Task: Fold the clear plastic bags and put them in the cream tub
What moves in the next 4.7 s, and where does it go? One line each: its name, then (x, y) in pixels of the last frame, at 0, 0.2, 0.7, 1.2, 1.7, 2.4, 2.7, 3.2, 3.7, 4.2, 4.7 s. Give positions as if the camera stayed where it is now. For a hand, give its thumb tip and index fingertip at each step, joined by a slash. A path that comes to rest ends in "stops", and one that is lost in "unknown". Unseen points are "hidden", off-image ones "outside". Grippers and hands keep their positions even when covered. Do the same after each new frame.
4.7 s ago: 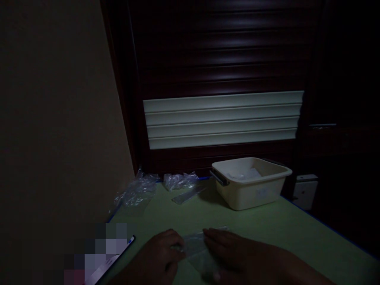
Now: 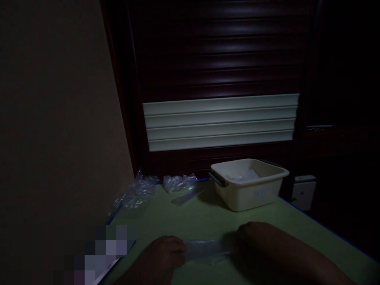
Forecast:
clear plastic bag: (205, 250) (197, 240) (196, 244) (194, 245) (193, 239) (193, 235) (192, 236) (189, 237) (192, 233) (195, 233) (196, 231)
left hand: (177, 259)/(191, 266) (180, 257)/(189, 260) (181, 258)/(191, 261) (186, 270)/(193, 270) (181, 263)/(196, 260) (187, 254)/(189, 264) (185, 243)/(186, 255) (178, 249)/(182, 253) (187, 246)/(198, 244) (184, 256)/(201, 238) (185, 257)/(198, 236)

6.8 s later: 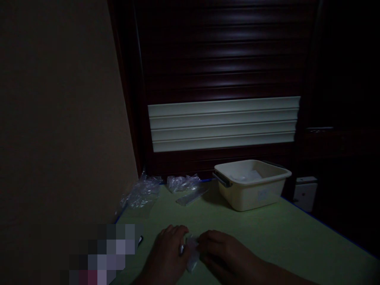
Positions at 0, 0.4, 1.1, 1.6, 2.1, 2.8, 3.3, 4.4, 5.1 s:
clear plastic bag: (192, 253) (193, 250) (199, 250) (202, 244) (198, 248) (202, 247) (201, 243) (239, 168) (237, 185)
left hand: (182, 245)/(189, 237) (185, 238)/(186, 246) (195, 243)/(188, 243) (201, 242)/(191, 243) unknown
right hand: (207, 260)/(195, 260) (206, 262)/(200, 264) (206, 246)/(201, 229) (204, 237)/(212, 240) (203, 248)/(203, 245) (203, 240)/(207, 245) (204, 239)/(207, 241) (240, 161)/(240, 160) (222, 177)/(221, 174)

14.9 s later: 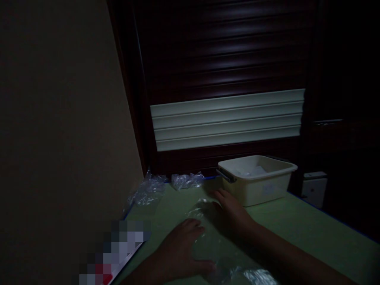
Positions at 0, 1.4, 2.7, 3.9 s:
clear plastic bag: (218, 249) (209, 242) (210, 224) (209, 223)
left hand: (212, 277)/(205, 230) (203, 240)/(195, 219) (198, 236)/(193, 218) (200, 253)/(204, 251)
right hand: (215, 203)/(207, 195) (201, 221)/(197, 207) (213, 276)/(216, 276) (226, 228)/(222, 230)

